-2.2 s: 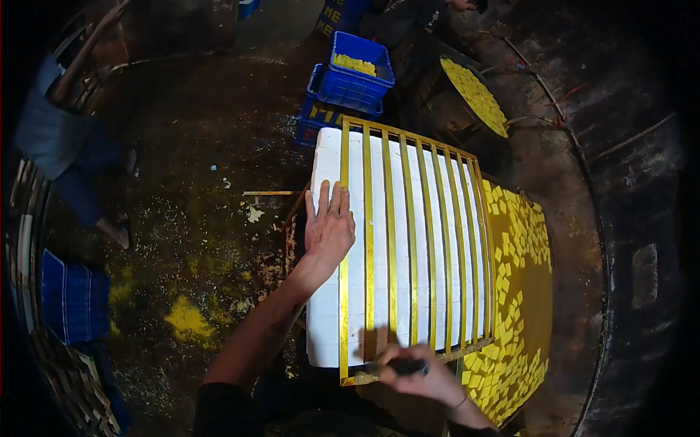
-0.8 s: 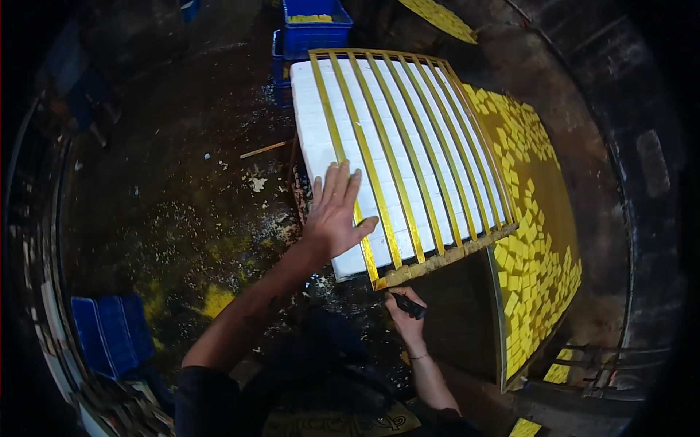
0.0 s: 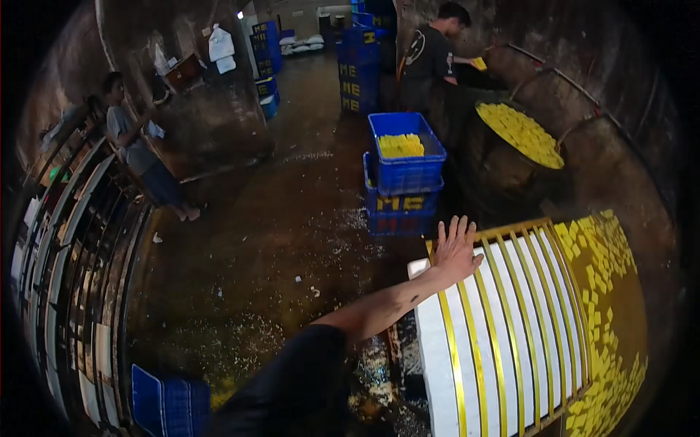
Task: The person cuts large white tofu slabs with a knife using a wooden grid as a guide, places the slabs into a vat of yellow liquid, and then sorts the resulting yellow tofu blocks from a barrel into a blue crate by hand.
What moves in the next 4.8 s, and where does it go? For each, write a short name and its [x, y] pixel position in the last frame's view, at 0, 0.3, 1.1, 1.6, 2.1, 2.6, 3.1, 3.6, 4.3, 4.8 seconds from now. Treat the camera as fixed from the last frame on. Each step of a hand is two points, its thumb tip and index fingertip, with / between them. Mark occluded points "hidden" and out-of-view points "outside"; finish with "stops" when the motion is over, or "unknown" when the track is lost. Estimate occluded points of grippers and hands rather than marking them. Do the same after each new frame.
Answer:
yellow wooden cutting grid: [514, 326] [512, 326] outside outside hidden hidden hidden hidden hidden hidden
large white tofu slab: [501, 333] [501, 333] [501, 333] [501, 333] [501, 333] [501, 343] [553, 333] [575, 338] [599, 348] [601, 307]
wooden board with two battens: hidden hidden hidden hidden hidden hidden [551, 336] [575, 340] [599, 349] [608, 305]
small white tofu piece: hidden hidden hidden hidden outside outside [542, 423] [575, 408] [636, 343] hidden
left hand: [480, 259]/[470, 229] [482, 248]/[465, 234] outside [304, 316]/[312, 314] [376, 255]/[380, 249] [413, 260]/[427, 268] [492, 249]/[502, 259] [537, 255]/[542, 267] [471, 269]/[480, 248] [472, 267]/[475, 252]
right hand: [467, 422]/[471, 422] [473, 430]/[477, 431] outside outside outside outside outside/[515, 434] [548, 424]/[553, 419] [638, 359]/[636, 361] [631, 289]/[631, 300]

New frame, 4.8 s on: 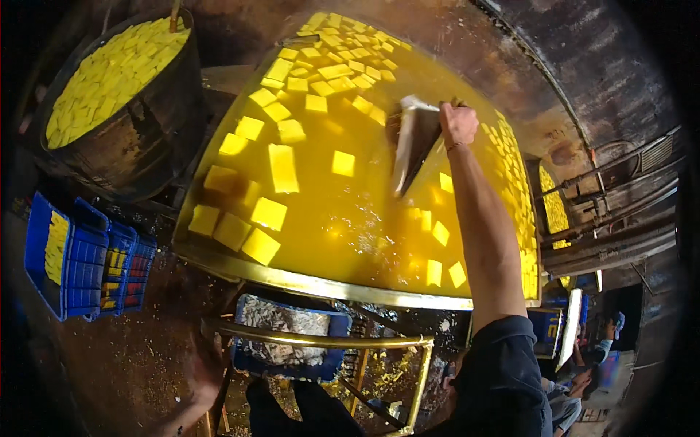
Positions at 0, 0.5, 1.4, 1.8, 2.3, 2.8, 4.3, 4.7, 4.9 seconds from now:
wooden board with two battens: [422, 147] [416, 140] [433, 427] [390, 421] [370, 394] outside hidden hidden hidden
left hand: [212, 345]/[192, 323] [218, 343]/[196, 327] outside/[372, 416] outside outside outside unknown
right hand: [450, 107]/[458, 117] [420, 68]/[425, 65] outside outside [459, 378]/[454, 378] outside unknown

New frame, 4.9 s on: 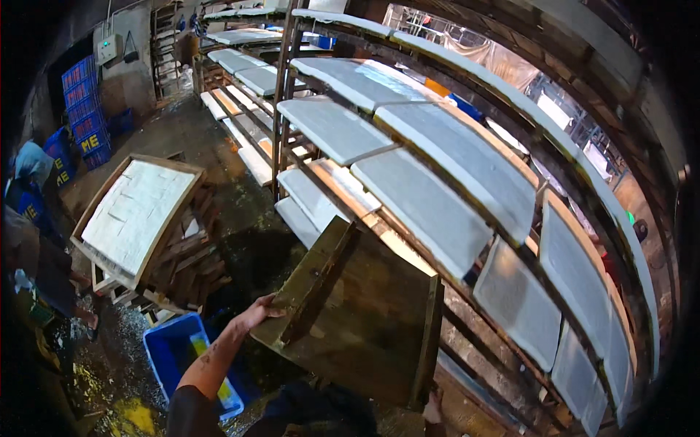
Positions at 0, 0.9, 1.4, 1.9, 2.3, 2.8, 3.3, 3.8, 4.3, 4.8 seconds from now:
wooden board with two battens: [355, 315] [308, 176] [325, 181] [325, 181] [325, 181] [325, 181] hidden hidden hidden hidden
left hand: [285, 312]/[290, 300] [305, 169]/[305, 170] [281, 205]/[278, 209] outside outside outside outside outside unknown
right hand: [422, 386]/[423, 383] [383, 258]/[389, 259] [382, 282]/[386, 283] [339, 289]/[338, 287] [303, 333]/[305, 337] [279, 421]/[280, 415] outside unknown

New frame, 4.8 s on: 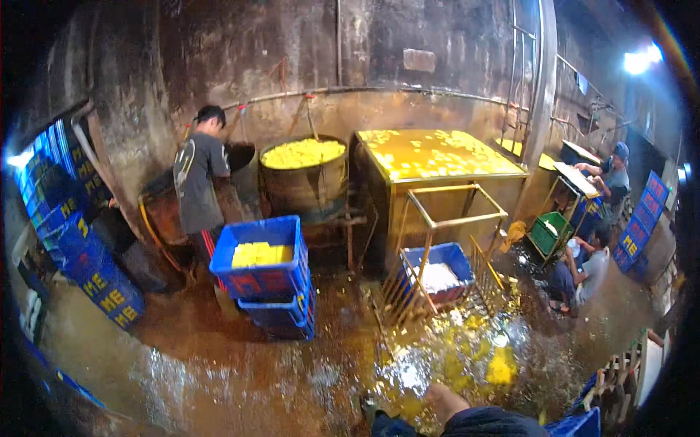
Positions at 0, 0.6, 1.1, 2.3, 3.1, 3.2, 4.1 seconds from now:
left hand: outside [278, 368]/[276, 368] [302, 191]/[301, 189] [307, 173]/[305, 171] [304, 171]/[300, 169] [303, 170]/[300, 168] [280, 173]/[275, 168]
right hand: [406, 402]/[406, 400] [315, 312]/[314, 314] [325, 183]/[324, 184] [292, 166]/[290, 164] [304, 156]/[304, 154] [304, 155]/[304, 152] [285, 164]/[280, 161]

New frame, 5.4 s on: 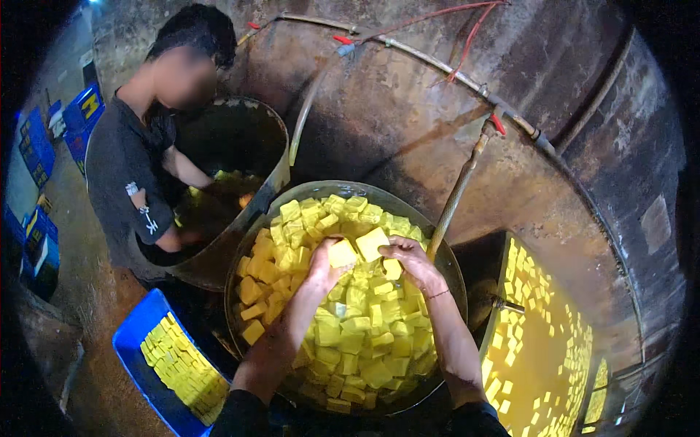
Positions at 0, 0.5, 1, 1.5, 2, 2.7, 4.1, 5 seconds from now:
handful of yellow tofu blocks: [358, 249] [341, 268] [216, 265] [212, 304] [199, 371] [209, 395] hidden hidden
left hand: [332, 236]/[342, 236] [317, 252]/[331, 249] [189, 265]/[196, 243] [191, 298]/[199, 271] [180, 363]/[182, 343] [192, 389]/[202, 377] [292, 359]/[299, 347] [321, 315]/[330, 300]
right hand: [380, 252]/[377, 244] [330, 244]/[334, 235] [310, 254]/[310, 251] [329, 300]/[332, 291] [220, 378]/[213, 363] [201, 402]/[204, 393] [333, 376]/[330, 365] [364, 274]/[364, 259]

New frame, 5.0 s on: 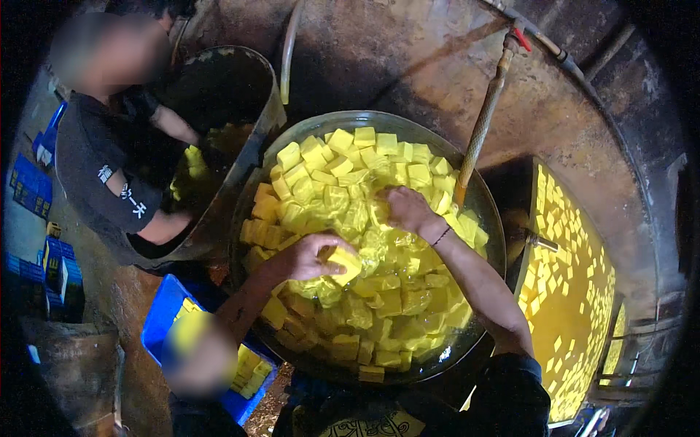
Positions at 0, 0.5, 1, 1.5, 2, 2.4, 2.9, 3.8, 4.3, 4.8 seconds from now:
handful of yellow tofu blocks: [342, 264] [369, 234] [345, 239] [220, 248] [208, 280] [213, 334] [230, 375] [240, 384] hidden hidden
left hand: [344, 275]/[353, 255] [339, 215]/[351, 208] [320, 221]/[335, 210] [197, 248]/[203, 224] [182, 286]/[185, 265] [193, 339]/[196, 321] [216, 364]/[217, 347] [204, 424]/[206, 416] [242, 379]/[238, 370] [239, 326]/[234, 317]
right hand: [388, 216]/[385, 198] [383, 239]/[383, 222] [343, 229]/[348, 204] [370, 273]/[364, 262] [336, 274]/[322, 267] [333, 273]/[328, 253] [227, 390]/[216, 372] [232, 381]/[239, 382] [260, 377]/[256, 370] [357, 334]/[354, 313]

